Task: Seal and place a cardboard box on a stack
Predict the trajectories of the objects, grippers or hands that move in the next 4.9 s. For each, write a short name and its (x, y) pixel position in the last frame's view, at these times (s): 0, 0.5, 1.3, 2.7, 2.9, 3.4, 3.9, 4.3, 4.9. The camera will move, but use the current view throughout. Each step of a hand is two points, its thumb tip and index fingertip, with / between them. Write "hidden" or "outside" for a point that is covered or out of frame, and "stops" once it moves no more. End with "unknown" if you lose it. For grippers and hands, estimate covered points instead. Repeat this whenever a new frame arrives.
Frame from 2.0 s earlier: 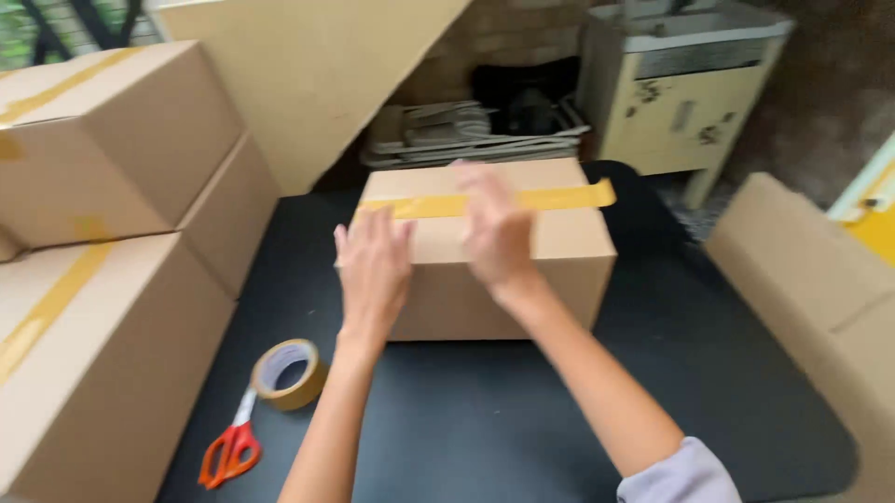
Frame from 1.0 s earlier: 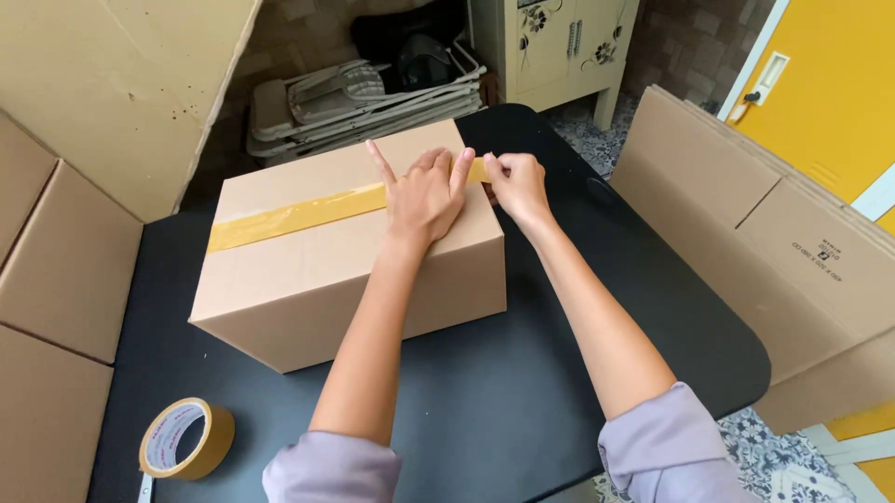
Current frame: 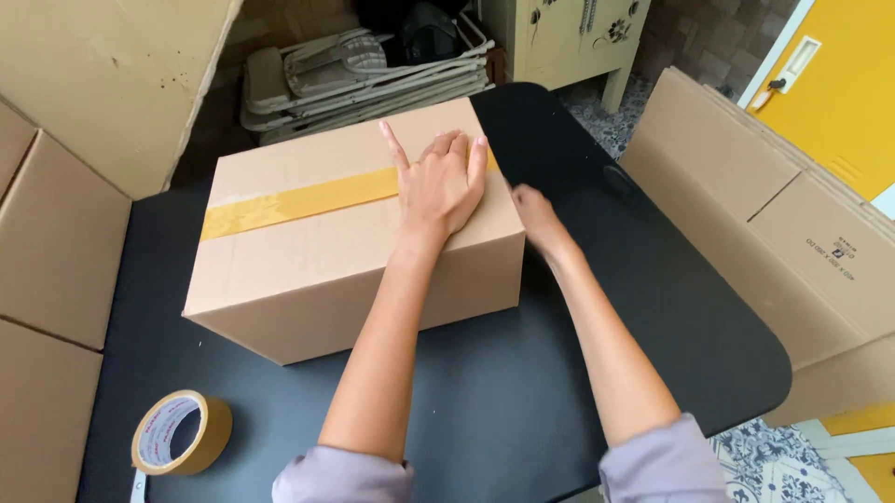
left hand: (486, 141)/(468, 137) (483, 141)/(467, 139) (476, 148)/(477, 135) (346, 171)/(345, 150) (319, 176)/(320, 158) (254, 190)/(257, 174) (250, 169)/(239, 151) (325, 138)/(314, 130) (289, 155)/(282, 159)
right hand: (501, 194)/(502, 204) (514, 163)/(491, 158) (488, 117)/(485, 86) (430, 172)/(443, 144) (430, 172)/(444, 144) (430, 173)/(443, 145) (426, 168)/(437, 139) (348, 256)/(350, 215) (383, 258)/(435, 234)

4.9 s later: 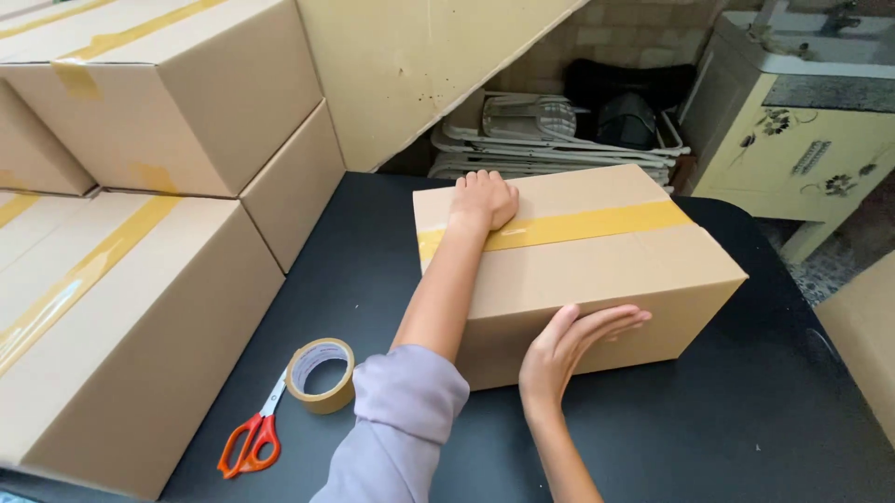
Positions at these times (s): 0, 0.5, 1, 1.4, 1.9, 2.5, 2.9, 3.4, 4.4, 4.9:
taped brown cardboard box: (571, 271) (549, 258) (456, 185) (213, 236) outside outside outside outside outside outside
left hand: (508, 185)/(494, 185) (480, 169)/(459, 168) (358, 60)/(336, 70) (77, 19)/(80, 32) outside outside outside outside outside outside
right hand: (576, 311)/(636, 313) (600, 268)/(645, 261) (555, 148)/(606, 133) (392, 117)/(459, 100) outside outside/(70, 148) outside/(92, 140) outside (9, 153)/(4, 111) (23, 152)/(21, 112)

